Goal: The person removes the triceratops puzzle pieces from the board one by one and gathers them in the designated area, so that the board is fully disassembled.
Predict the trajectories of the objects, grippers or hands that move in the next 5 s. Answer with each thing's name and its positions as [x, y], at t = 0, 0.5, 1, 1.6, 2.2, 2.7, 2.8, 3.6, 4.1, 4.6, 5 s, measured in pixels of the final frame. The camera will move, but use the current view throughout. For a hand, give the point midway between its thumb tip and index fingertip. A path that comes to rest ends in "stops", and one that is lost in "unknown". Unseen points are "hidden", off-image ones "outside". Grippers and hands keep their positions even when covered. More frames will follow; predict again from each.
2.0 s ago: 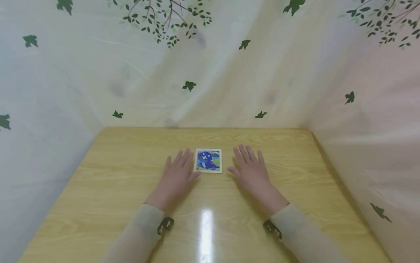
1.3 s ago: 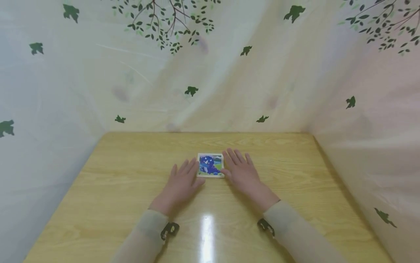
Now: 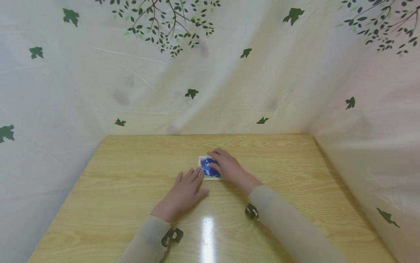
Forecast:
blue and white corner puzzle piece: [205, 161] [205, 161] [205, 161] [206, 162] [206, 162] [206, 161] [206, 160] [224, 156] [235, 158] stops
right hand: [209, 158] [207, 161] [207, 162] [208, 162] [207, 160] [208, 159] [209, 158] [225, 153] [234, 154] [236, 157] [237, 157]

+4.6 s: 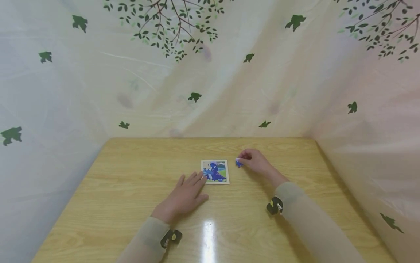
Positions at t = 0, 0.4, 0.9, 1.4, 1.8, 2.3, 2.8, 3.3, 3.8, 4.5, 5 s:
right hand: [238, 160] [239, 160] [238, 161] [239, 161] [240, 157] [227, 155] [214, 161] [211, 165] [211, 166] [211, 165] [214, 158]

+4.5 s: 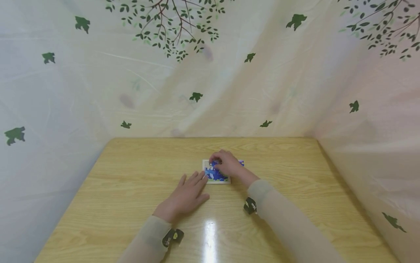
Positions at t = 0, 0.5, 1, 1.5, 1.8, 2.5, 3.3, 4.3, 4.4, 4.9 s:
dark blue edge puzzle piece: [215, 164] [215, 162] [225, 156] [238, 157] [245, 159] [250, 163] stops
right hand: [212, 164] [215, 158] [226, 153] [240, 154] [246, 156] [251, 160] stops

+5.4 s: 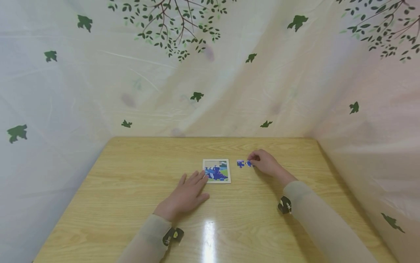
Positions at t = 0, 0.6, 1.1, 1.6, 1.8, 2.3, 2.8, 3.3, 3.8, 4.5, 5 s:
teal and white corner puzzle piece: [223, 164] [223, 164] [223, 164] [223, 164] [223, 164] [223, 164] [223, 164] [223, 164] [223, 163] [226, 159] [242, 155]
right hand: [250, 161] [248, 156] [232, 157] [222, 163] [221, 165] [221, 167] [221, 167] [221, 167] [222, 164] [228, 156] [243, 153]

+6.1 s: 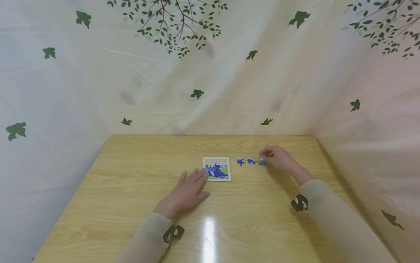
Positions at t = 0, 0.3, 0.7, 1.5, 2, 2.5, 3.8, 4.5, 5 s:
right hand: [262, 157] [262, 157] [262, 158] [262, 159] [262, 159] [262, 159] [222, 155] [212, 164] [212, 167]

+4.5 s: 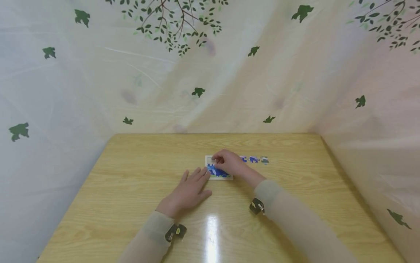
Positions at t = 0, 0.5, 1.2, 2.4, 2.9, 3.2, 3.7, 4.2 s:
light blue patterned puzzle piece: [211, 168] [212, 168] [212, 167] [213, 162] [224, 159] [235, 158] [243, 165] [243, 169]
right hand: [213, 163] [213, 166] [214, 166] [215, 161] [227, 157] [238, 157] [246, 163] [247, 167]

